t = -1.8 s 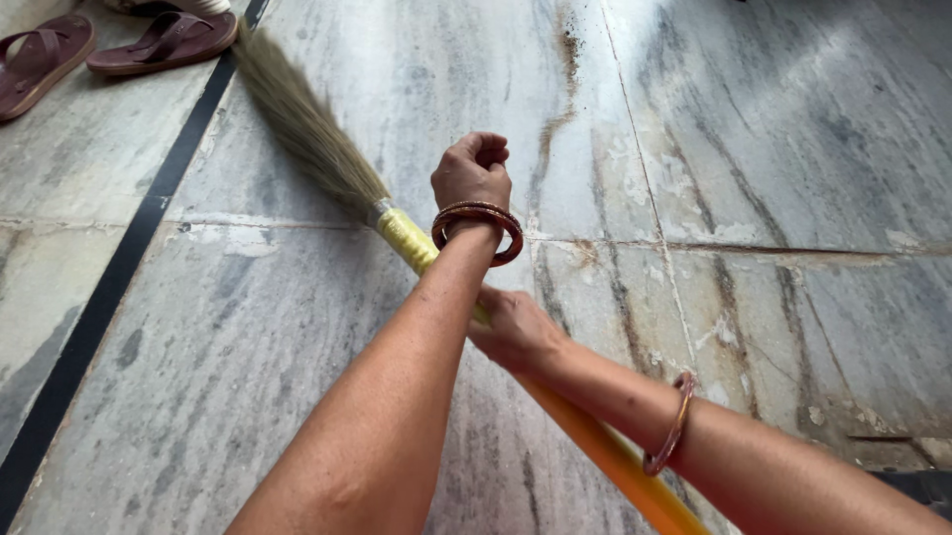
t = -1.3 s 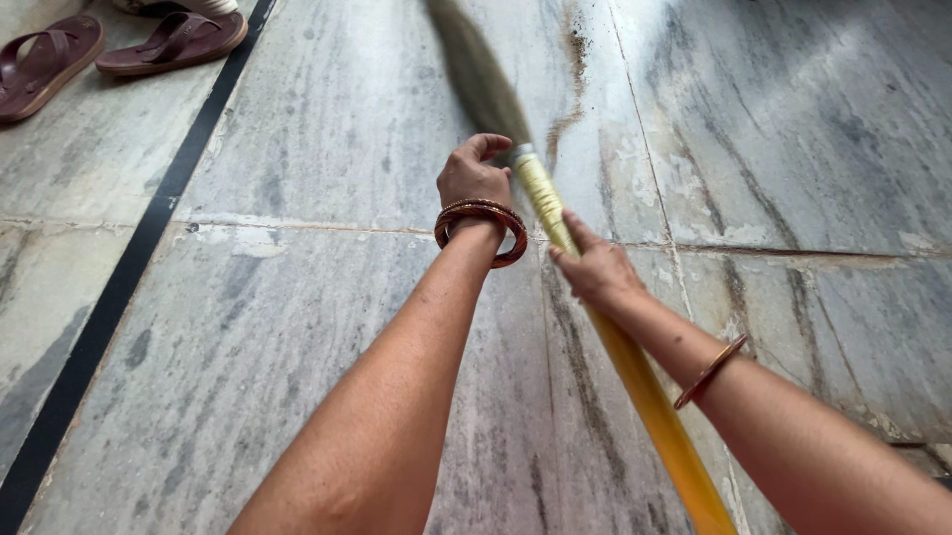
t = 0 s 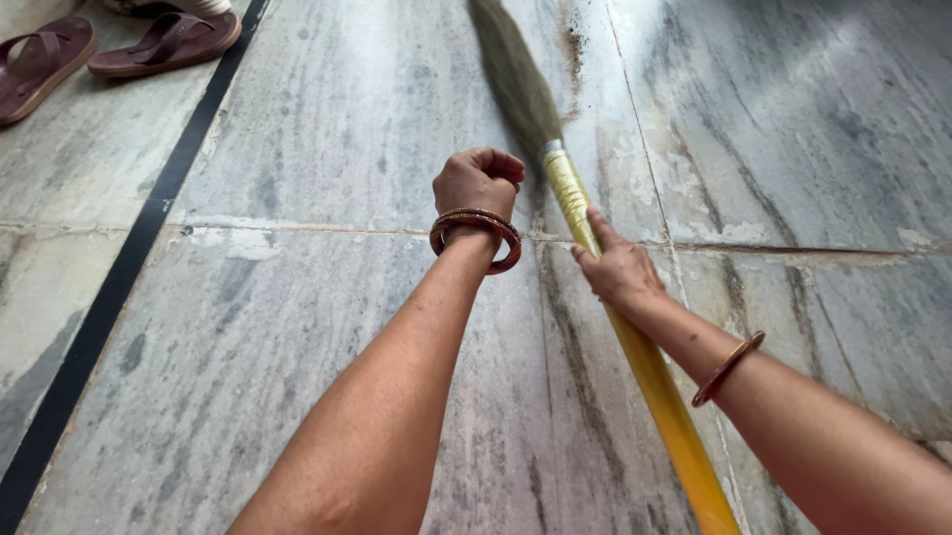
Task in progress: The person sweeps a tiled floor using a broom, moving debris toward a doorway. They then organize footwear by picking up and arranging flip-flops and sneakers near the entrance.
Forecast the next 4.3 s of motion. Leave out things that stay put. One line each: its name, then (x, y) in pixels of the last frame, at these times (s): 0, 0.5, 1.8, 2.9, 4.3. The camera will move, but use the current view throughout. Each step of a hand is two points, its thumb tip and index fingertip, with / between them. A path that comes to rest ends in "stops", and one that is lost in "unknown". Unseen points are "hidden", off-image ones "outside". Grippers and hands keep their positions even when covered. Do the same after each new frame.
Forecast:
grass broom with yellow handle: (573, 205) (436, 216) (451, 194) (465, 161) outside
left hand: (499, 178)/(522, 171) (500, 168)/(527, 156) (497, 173)/(526, 154) (528, 167)/(541, 148) (930, 54)/(866, 96)
right hand: (576, 248)/(593, 204) (475, 293)/(480, 309) (481, 273)/(491, 286) (490, 265)/(496, 272) (951, 56)/(926, 63)

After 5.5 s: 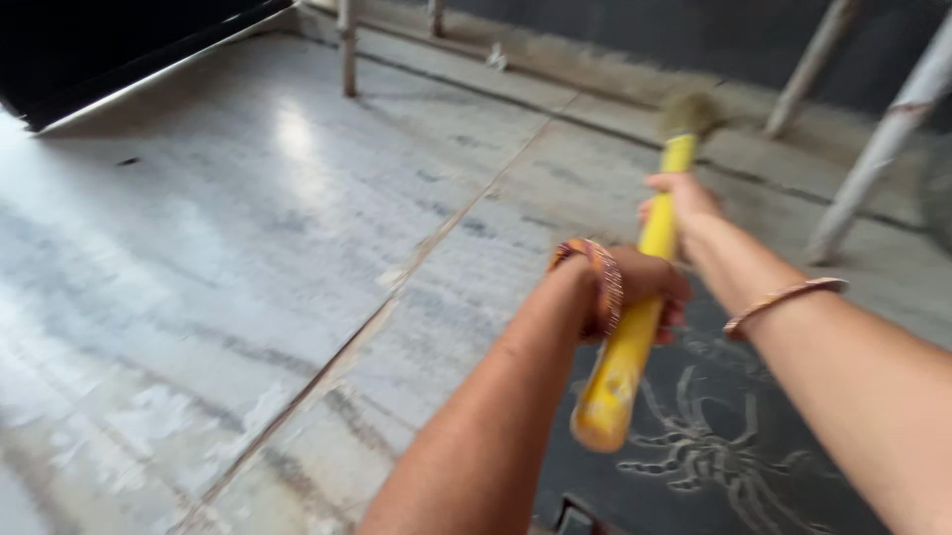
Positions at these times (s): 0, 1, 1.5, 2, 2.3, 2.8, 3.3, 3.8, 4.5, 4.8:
grass broom with yellow handle: (674, 166) (472, 263) (429, 253) (632, 272) (585, 274) (322, 335) (371, 252) (324, 316) (461, 229) (616, 248)
left hand: (691, 292)/(681, 297) (476, 269)/(463, 240) (421, 293)/(396, 291) (467, 351)/(458, 312) (455, 372)/(456, 341) (398, 332)/(387, 359) (385, 304)/(355, 317) (356, 338)/(324, 340) (379, 326)/(374, 283) (448, 331)/(444, 284)
right hand: (651, 176)/(654, 188) (459, 335)/(466, 330) (453, 344)/(464, 305) (605, 345)/(616, 344) (577, 349)/(586, 344) (392, 447)/(394, 404) (434, 371)/(446, 293) (395, 452)/(404, 374) (466, 336)/(477, 326) (602, 265)/(606, 287)

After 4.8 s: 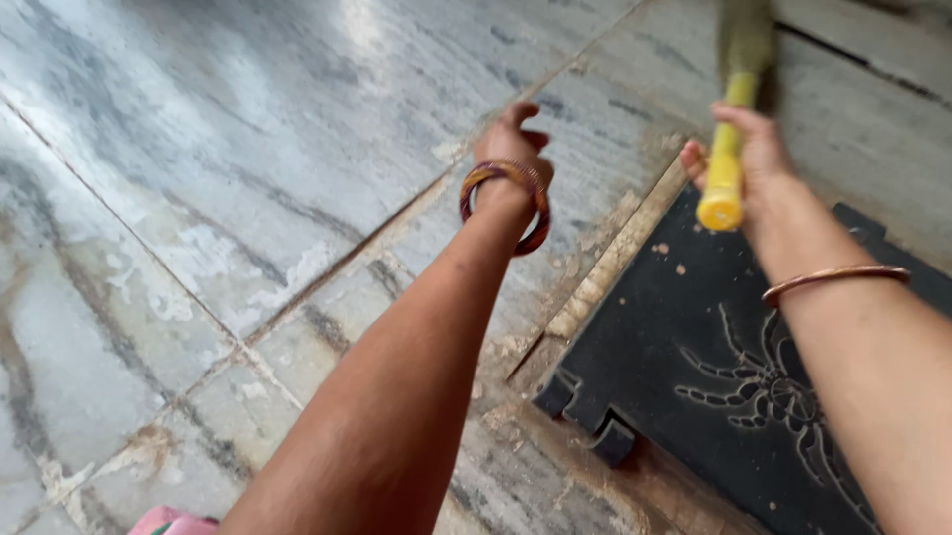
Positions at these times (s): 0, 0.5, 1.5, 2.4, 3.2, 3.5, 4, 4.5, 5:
grass broom with yellow handle: (738, 95) (715, 102) (266, 137) (291, 141) (576, 131) (499, 140) (269, 149) (482, 113) (441, 136)
left hand: (532, 159)/(535, 105) (600, 166)/(588, 123) (368, 147)/(371, 117) (411, 168)/(386, 194) (539, 233)/(531, 205) (508, 231)/(488, 194) (358, 277)/(346, 241) (503, 208)/(471, 172) (472, 208)/(448, 199)
right hand: (716, 112)/(708, 143) (655, 177)/(679, 167) (382, 254)/(389, 224) (399, 293)/(393, 223) (552, 170)/(536, 192) (536, 190)/(544, 198) (473, 209)/(472, 209) (504, 165)/(495, 186) (481, 193)/(488, 206)

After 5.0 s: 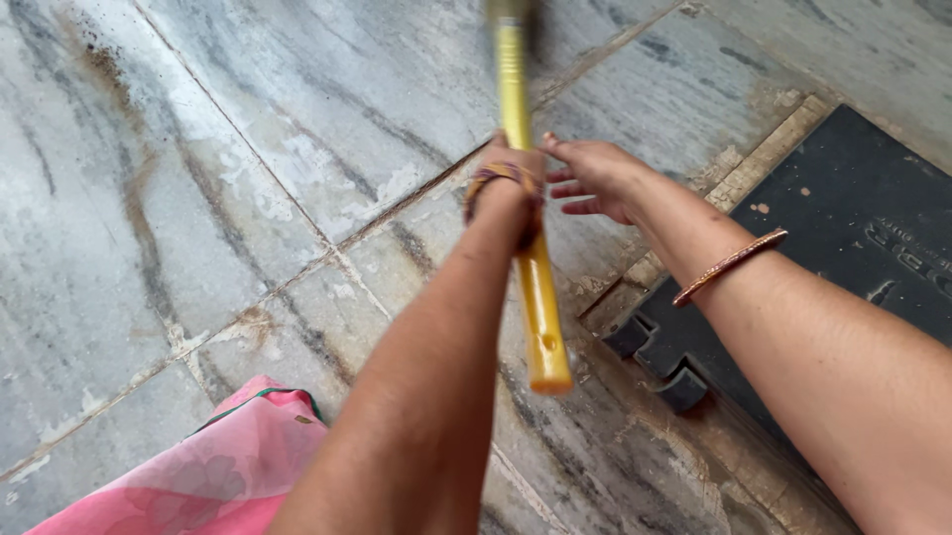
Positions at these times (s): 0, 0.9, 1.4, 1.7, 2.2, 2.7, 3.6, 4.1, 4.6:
grass broom with yellow handle: (512, 74) (478, 33) (556, 72) (444, 71) (359, 50) (593, 90) (267, 30) (328, 24) (49, 87)
left hand: (536, 152)/(509, 143) (538, 117)/(486, 111) (566, 145)/(538, 139) (497, 172)/(468, 167) (445, 130)/(388, 118) (546, 196)/(554, 152) (350, 98)/(316, 109) (337, 137)/(316, 108) (145, 157)/(119, 168)
right hand: (546, 138)/(548, 154) (539, 118)/(530, 158) (565, 122)/(554, 157) (546, 134)/(551, 160) (530, 113)/(527, 121) (549, 131)/(553, 161) (386, 125)/(376, 191) (338, 69)/(356, 124) (154, 152)/(202, 188)

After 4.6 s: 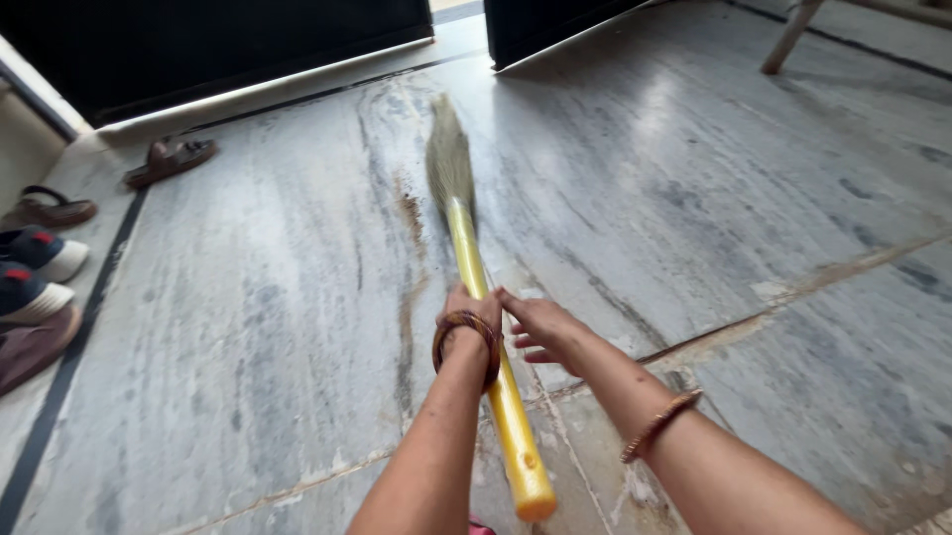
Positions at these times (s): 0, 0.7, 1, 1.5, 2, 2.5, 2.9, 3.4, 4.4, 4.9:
grass broom with yellow handle: (464, 241) (401, 255) (360, 371) (455, 296) (327, 271) (383, 324) (404, 273) (279, 377) (306, 248) (306, 316)
left hand: (495, 291)/(474, 290) (442, 345)/(438, 326) (412, 305)/(387, 287) (397, 301)/(385, 290) (321, 294)/(351, 290) (352, 320)/(356, 320) (349, 296)/(341, 278) (343, 287)/(341, 269) (333, 269)/(343, 287) (364, 363)/(329, 369)
right hand: (499, 287)/(509, 311) (450, 348)/(461, 296) (451, 490)/(450, 426) (494, 359)/(499, 318) (394, 369)/(386, 294) (440, 406)/(434, 339) (460, 367)/(451, 298) (366, 460)/(367, 409) (362, 319)/(395, 271) (441, 352)/(460, 326)

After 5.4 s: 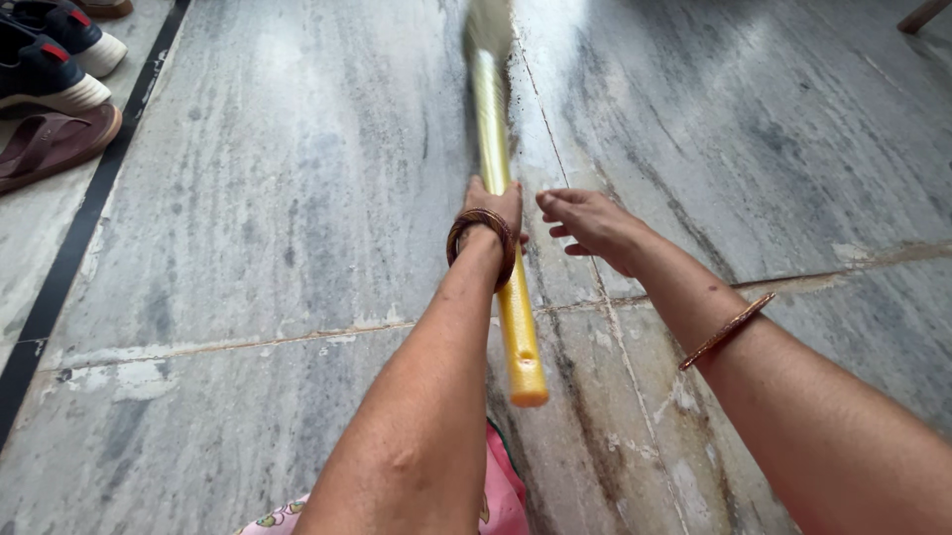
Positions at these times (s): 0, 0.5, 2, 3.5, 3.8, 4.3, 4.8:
grass broom with yellow handle: (489, 111) (388, 169) (522, 132) (625, 144) (709, 196) (576, 146) (567, 101)
left hand: (515, 186)/(492, 185) (473, 231)/(421, 229) (516, 208)/(497, 186) (601, 239)/(584, 203) (636, 271)/(635, 233) (571, 215)/(554, 223) (560, 169)/(565, 164)
right hand: (540, 198)/(541, 200) (580, 208)/(587, 199) (611, 225)/(628, 222) (638, 195)/(650, 209) (641, 212)/(653, 230) (608, 213)/(637, 214) (570, 149)/(551, 181)

